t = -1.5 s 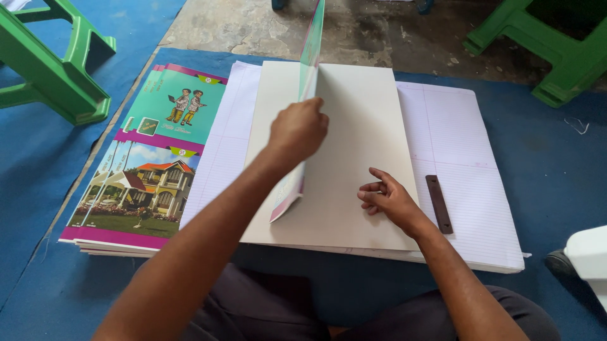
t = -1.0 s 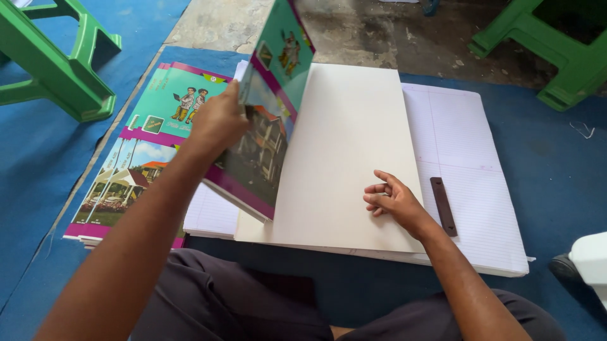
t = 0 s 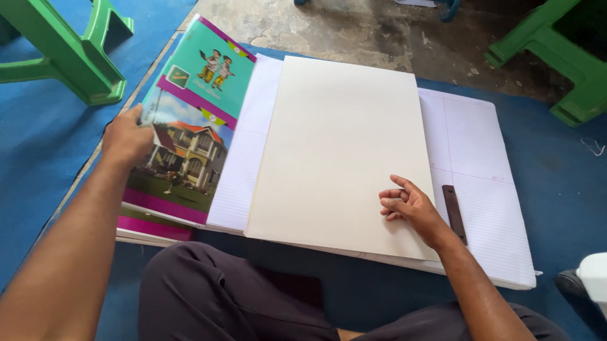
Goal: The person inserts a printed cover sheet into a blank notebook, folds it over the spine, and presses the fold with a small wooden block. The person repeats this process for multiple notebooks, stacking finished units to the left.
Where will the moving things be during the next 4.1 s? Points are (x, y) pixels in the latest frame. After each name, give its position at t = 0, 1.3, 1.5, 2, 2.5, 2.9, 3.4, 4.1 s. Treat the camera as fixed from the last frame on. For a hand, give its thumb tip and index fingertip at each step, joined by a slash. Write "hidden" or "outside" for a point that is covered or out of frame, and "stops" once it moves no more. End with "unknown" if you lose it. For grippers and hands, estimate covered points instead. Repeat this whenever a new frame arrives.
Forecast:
printed notebook cover sheet: (190, 118) (177, 135) stops
left hand: (149, 130)/(140, 101) (215, 142)/(205, 126) (257, 148)/(250, 131) (277, 177)/(268, 152) (279, 181)/(276, 165) (278, 181)/(276, 165) (249, 163)/(246, 149) (267, 184)/(258, 166)
right hand: (385, 199)/(394, 178) (390, 196)/(389, 198) (396, 189)/(393, 188) (400, 197)/(431, 188) (405, 193)/(417, 195) (417, 191)/(428, 185) (422, 193)/(429, 184) (439, 191)/(437, 178)

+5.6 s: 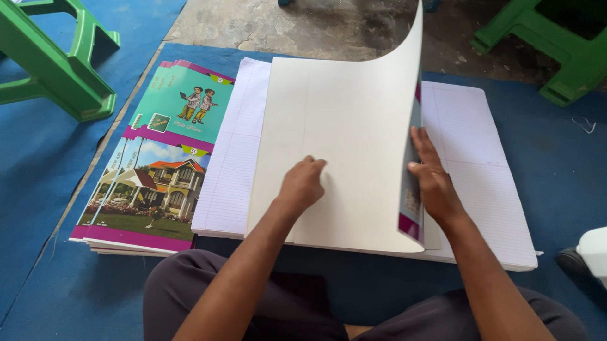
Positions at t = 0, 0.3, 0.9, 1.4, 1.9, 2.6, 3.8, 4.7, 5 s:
printed notebook cover sheet: (384, 156) (386, 144) (365, 130) (364, 127) (363, 133) (362, 138) (361, 143) (358, 152) (356, 154)
left hand: (313, 180)/(323, 163) (330, 164)/(331, 166) (335, 151)/(335, 160) (331, 152)/(336, 159) (328, 152)/(312, 148) (328, 163)/(312, 155) (331, 162)/(331, 157) (334, 186)/(337, 165) (334, 185)/(338, 159)
right hand: (412, 167)/(415, 129) (376, 176)/(377, 142) (343, 191)/(342, 161) (362, 131)/(373, 104) (360, 143)/(372, 118) (355, 148)/(368, 122) (352, 154)/(363, 129) (352, 162)/(372, 127) (352, 161)/(371, 129)

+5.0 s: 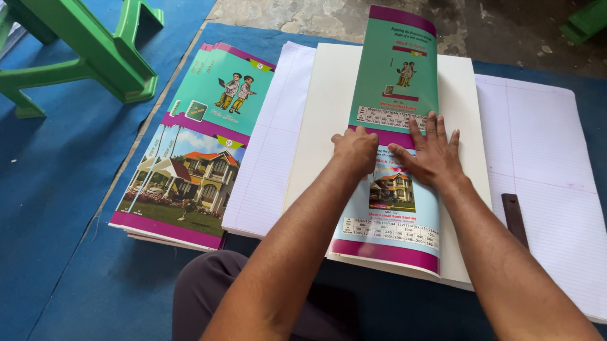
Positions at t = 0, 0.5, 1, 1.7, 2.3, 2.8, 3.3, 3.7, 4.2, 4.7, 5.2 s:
printed notebook cover sheet: (392, 142) (390, 140) (390, 138) (378, 136) (382, 138) (388, 139) (391, 145) (393, 155) (399, 170) (403, 183) (408, 179)
small dark wooden block: (514, 218) (514, 218) (514, 218) (497, 220) (444, 158) (427, 169) (431, 140) (434, 117) (438, 90) (446, 74) (451, 73)
left hand: (365, 172)/(372, 146) (366, 167)/(372, 152) (374, 177)/(371, 151) (358, 173)/(371, 137) (361, 171)/(376, 140) (370, 170)/(381, 144) (376, 164)/(376, 148) (379, 175)/(380, 158) (384, 198)/(386, 171) (383, 217)/(390, 183) (389, 211)/(395, 182)
right hand: (387, 149)/(411, 117) (385, 141)/(411, 112) (474, 155)/(484, 142) (488, 217)/(497, 214) (453, 169)/(443, 146) (441, 182)/(419, 172) (439, 150)/(424, 148) (437, 129)/(433, 127) (444, 103)/(438, 95) (445, 80)/(445, 79) (464, 94)/(454, 76)

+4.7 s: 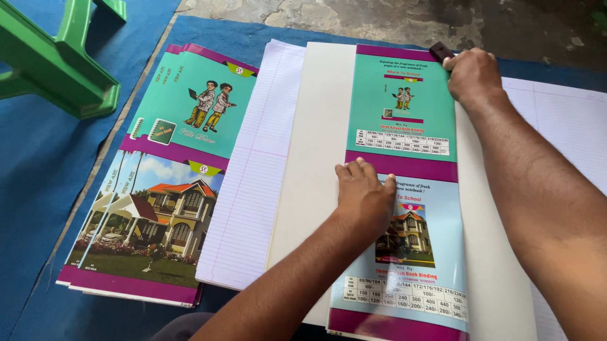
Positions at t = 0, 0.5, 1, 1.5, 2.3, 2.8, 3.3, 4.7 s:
printed notebook cover sheet: (401, 170) (406, 166) (401, 147) (392, 130) (392, 123) (387, 121) (383, 118) (367, 117)
small dark wooden block: (448, 59) (453, 58) (443, 87) (428, 112) (424, 165) (416, 197) (409, 221) (466, 172)
left hand: (382, 205)/(388, 171) (388, 199)/(393, 169) (387, 172)/(390, 152) (372, 161)/(387, 131) (371, 159)/(375, 119) (363, 156)/(371, 119) (366, 149)/(367, 114) (353, 151)/(351, 114)
right hand: (444, 63)/(444, 61) (463, 77)/(453, 58) (457, 101)/(443, 83) (440, 123)/(427, 107) (438, 175)/(423, 157) (432, 203)/(417, 190) (421, 219)/(408, 215) (464, 179)/(470, 158)

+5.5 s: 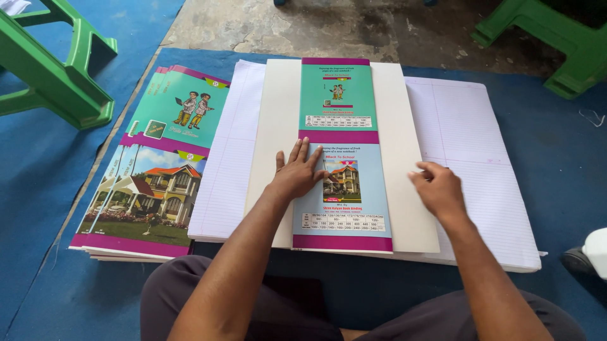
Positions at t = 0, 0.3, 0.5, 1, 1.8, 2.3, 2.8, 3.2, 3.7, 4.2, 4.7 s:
printed notebook cover sheet: (340, 142) (340, 142) (335, 145) (330, 140) (322, 124) (283, 118) (227, 119) (177, 128) (176, 148) stops
left hand: (329, 170)/(320, 146) (325, 172)/(317, 148) (323, 174)/(315, 150) (351, 165)/(327, 165) (341, 141)/(325, 132) (265, 126)/(272, 124) (183, 136)/(180, 107) (132, 153)/(125, 122) (114, 175)/(107, 145) (183, 152)/(177, 140) (263, 173)/(252, 153)
right hand: (411, 175)/(419, 166) (365, 191)/(388, 177) (361, 199)/(391, 173) (369, 161)/(358, 164) (396, 147)/(352, 164) (394, 152)/(360, 167) (403, 153)/(369, 169) (413, 155)/(379, 171) (426, 154)/(392, 171) (418, 159)/(391, 171) (404, 186)/(433, 164)

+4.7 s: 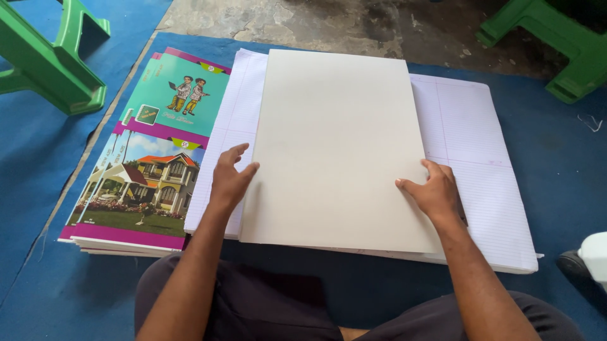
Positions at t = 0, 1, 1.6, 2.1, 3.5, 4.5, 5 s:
printed notebook cover sheet: (339, 145) (339, 148) (336, 143) (360, 151) (362, 155) (381, 131) (362, 123)
left hand: (256, 166)/(245, 145) (261, 176)/(241, 158) (232, 137)/(238, 140) (274, 159)/(266, 140) (295, 170)/(285, 167) (341, 139)/(331, 165) (337, 146)/(333, 160)
right hand: (396, 183)/(425, 162) (415, 173)/(421, 165) (418, 170)/(419, 160) (447, 153)/(445, 148) (398, 149)/(408, 124) (361, 173)/(371, 143) (356, 157)/(358, 138)

